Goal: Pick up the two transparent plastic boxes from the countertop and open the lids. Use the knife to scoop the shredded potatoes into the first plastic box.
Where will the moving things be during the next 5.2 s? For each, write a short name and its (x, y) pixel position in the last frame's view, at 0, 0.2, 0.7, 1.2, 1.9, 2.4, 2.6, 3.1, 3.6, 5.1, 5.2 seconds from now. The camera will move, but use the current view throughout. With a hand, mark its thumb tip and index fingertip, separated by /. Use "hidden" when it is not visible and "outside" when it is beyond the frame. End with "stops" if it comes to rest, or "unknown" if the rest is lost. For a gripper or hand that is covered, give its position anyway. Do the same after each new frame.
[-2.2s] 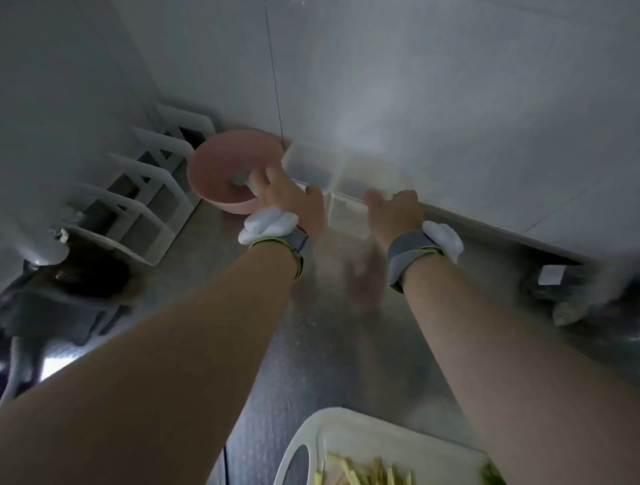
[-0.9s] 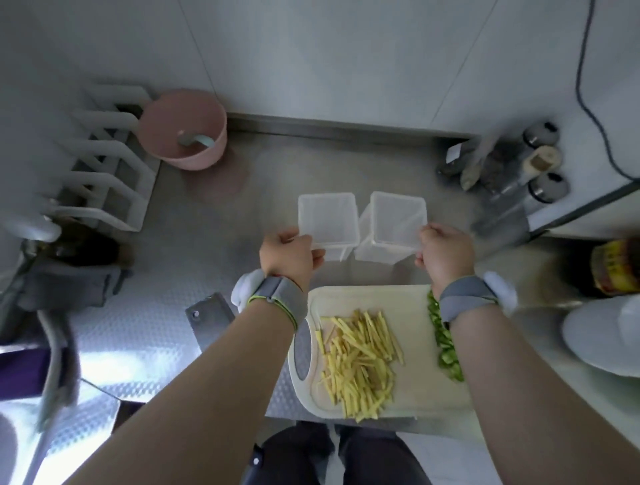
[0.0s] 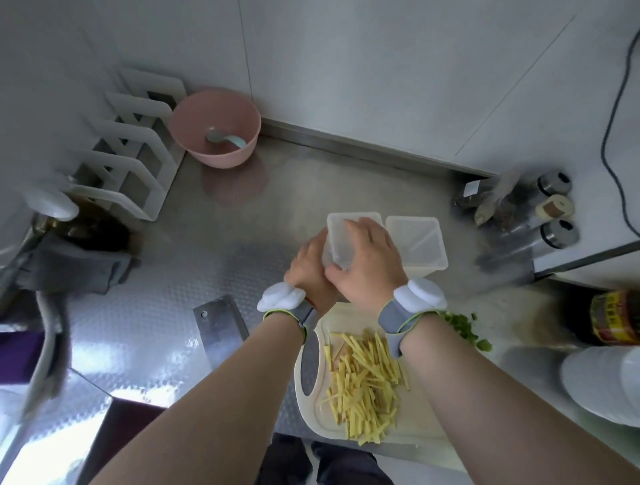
transparent plastic box with hinged lid: (350, 236) (347, 238) (334, 245) (321, 253) (320, 238) (325, 238) (326, 239) (327, 250) stops
cleaver with black handle: (223, 333) (223, 333) (223, 333) (223, 333) (223, 333) (223, 333) (223, 333) (221, 345) (230, 357) (428, 386) (428, 384)
left hand: (351, 270)/(333, 226) (350, 273)/(326, 231) (342, 257)/(312, 223) (318, 285)/(284, 237) (321, 269)/(302, 254) (320, 271)/(310, 277) (325, 269)/(314, 280) (240, 385)/(230, 391) (255, 426)/(243, 422) (365, 396)/(339, 347) (369, 397)/(346, 345)
right hand: (331, 262)/(347, 221) (340, 255)/(350, 225) (338, 234)/(349, 209) (393, 209)/(379, 211) (358, 205)/(348, 216) (339, 227)/(357, 224) (351, 248)/(360, 229) (265, 370)/(259, 361) (279, 417)/(273, 411) (443, 435)/(438, 438) (440, 433)/(435, 440)

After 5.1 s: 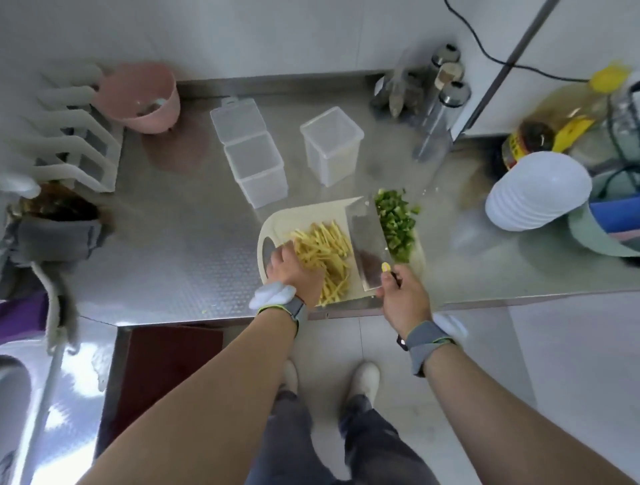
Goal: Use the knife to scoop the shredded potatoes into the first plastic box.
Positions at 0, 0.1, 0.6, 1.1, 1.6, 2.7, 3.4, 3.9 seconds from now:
cleaver with black handle: (368, 245) (367, 243) (373, 241) (342, 229) (362, 226) (330, 132) (248, 102) (249, 102)
shredded potatoes: (325, 258) (325, 258) (327, 254) (330, 241) (350, 222) (322, 132) (246, 109) (249, 113)
left hand: (315, 265)/(288, 239) (319, 265)/(294, 235) (325, 265)/(307, 236) (335, 247)/(319, 222) (353, 238)/(346, 211) (313, 169)/(314, 125) (244, 146)/(243, 106) (250, 156)/(248, 121)
right hand: (383, 272)/(381, 277) (382, 273)/(379, 279) (388, 271)/(385, 275) (360, 266)/(355, 272) (369, 255)/(360, 259) (345, 179)/(331, 188) (270, 156)/(264, 159) (271, 158)/(271, 159)

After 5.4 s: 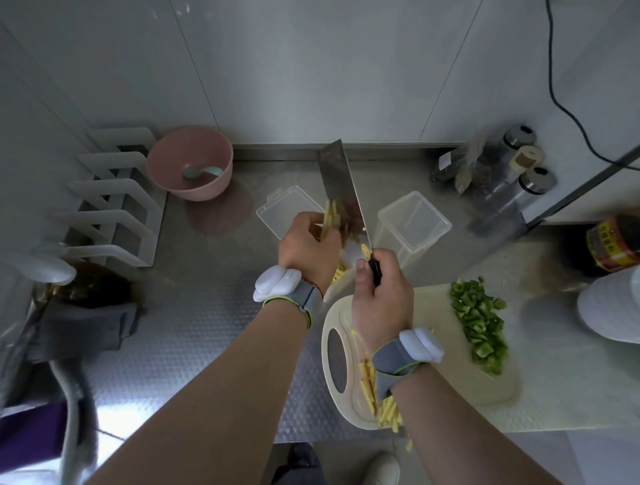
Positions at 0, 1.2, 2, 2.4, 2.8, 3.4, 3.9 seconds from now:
cleaver with black handle: (344, 195) (391, 225) (414, 406) (430, 393) (426, 394) (376, 425) (383, 387)
shredded potatoes: (332, 220) (336, 270) (413, 402) (413, 397) (416, 395) (412, 384) (407, 355)
left hand: (333, 224)/(328, 221) (336, 281)/(334, 271) (406, 459)/(415, 454) (390, 432)/(400, 432) (423, 439)/(428, 442) (366, 447)/(377, 443) (369, 429)/(376, 425)
right hand: (362, 261)/(362, 260) (404, 283)/(404, 288) (472, 454)/(479, 449) (487, 440)/(491, 437) (482, 440)/(487, 437) (432, 448)/(437, 443) (429, 399)/(436, 392)

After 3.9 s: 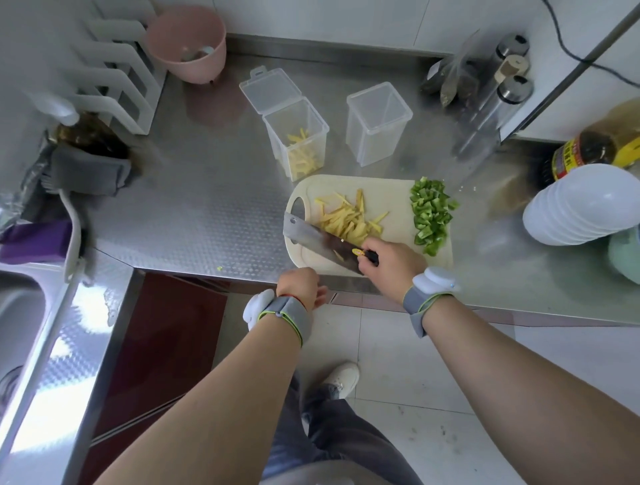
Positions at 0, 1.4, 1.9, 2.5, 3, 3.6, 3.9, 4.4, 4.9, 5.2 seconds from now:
cleaver with black handle: (324, 243) (398, 235) (377, 215) (406, 204) (429, 158) (334, 60) (319, 53) (307, 61) (312, 54) (315, 50)
shredded potatoes: (348, 220) (356, 219) (358, 215) (394, 199) (415, 167) (319, 69) (303, 67) (287, 73) (281, 113) (281, 113)
left hand: (309, 280)/(315, 275) (358, 238)/(343, 200) (362, 230)/(349, 198) (390, 211)/(384, 183) (404, 178)/(398, 143) (319, 87)/(311, 52) (302, 87)/(296, 53) (287, 93)/(294, 85) (276, 92)/(276, 75) (259, 90)/(242, 79)
right hand: (360, 256)/(368, 253) (401, 267)/(396, 271) (383, 247)/(379, 257) (402, 236)/(391, 241) (417, 209)/(406, 215) (334, 115)/(325, 133) (319, 112)/(313, 124) (312, 122)/(311, 128) (319, 115)/(315, 121) (321, 107)/(317, 116)

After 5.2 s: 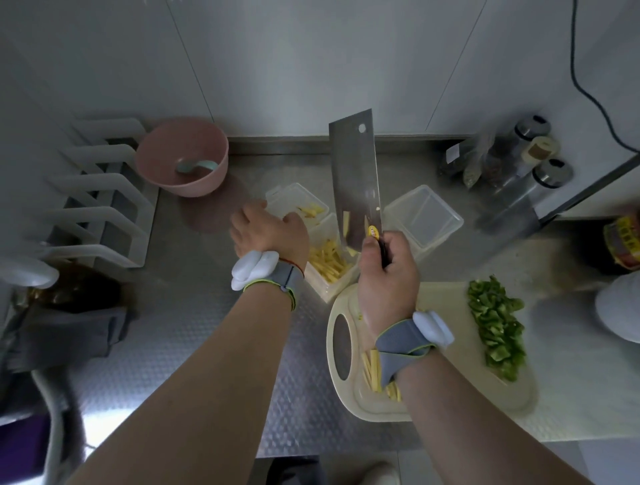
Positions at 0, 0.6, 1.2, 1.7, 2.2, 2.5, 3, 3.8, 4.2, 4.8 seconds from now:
cleaver with black handle: (356, 178) (360, 165) (372, 188) (366, 171) (372, 165) (391, 163) (391, 162) (388, 141) (392, 170) (456, 274)
left hand: (284, 217)/(261, 204) (284, 213)/(288, 203) (267, 222)/(265, 215) (340, 196)/(353, 208) (347, 224)/(346, 215) (337, 217)/(337, 220) (343, 234)/(341, 235) (292, 208)/(290, 211) (294, 219)/(296, 224) (354, 329)/(351, 315)
right hand: (369, 238)/(367, 250) (371, 232)/(368, 239) (373, 240)/(371, 254) (372, 224)/(372, 235) (384, 219)/(381, 235) (396, 218)/(394, 235) (399, 213)/(396, 231) (391, 205)/(389, 216) (399, 223)/(394, 234) (472, 330)/(470, 347)

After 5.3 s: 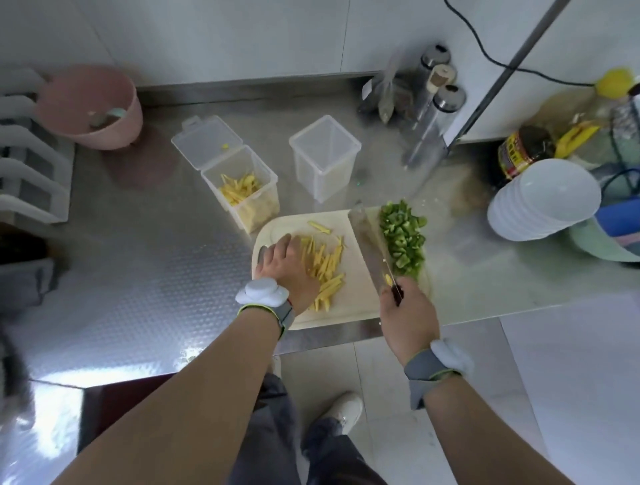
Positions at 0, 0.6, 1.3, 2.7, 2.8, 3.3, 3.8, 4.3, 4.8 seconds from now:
cleaver with black handle: (372, 248) (322, 242) (359, 269) (299, 135) (280, 124) (245, 121) (239, 117) (249, 110) (248, 110)
shredded potatoes: (323, 268) (318, 271) (324, 282) (284, 160) (267, 146) (235, 154) (231, 168) (231, 174) (231, 174)
left hand: (308, 273)/(296, 234) (297, 297)/(282, 254) (319, 305)/(304, 252) (270, 187)/(279, 143) (258, 174)/(264, 131) (232, 170)/(239, 136) (219, 138)/(217, 130) (223, 137)/(220, 113) (206, 119)/(198, 110)
right hand: (387, 286)/(388, 285) (356, 271)/(354, 259) (377, 309)/(374, 316) (308, 195)/(299, 199) (293, 183)/(284, 184) (261, 185)/(255, 178) (262, 183)/(259, 177) (266, 178)/(263, 172) (264, 178)/(264, 171)

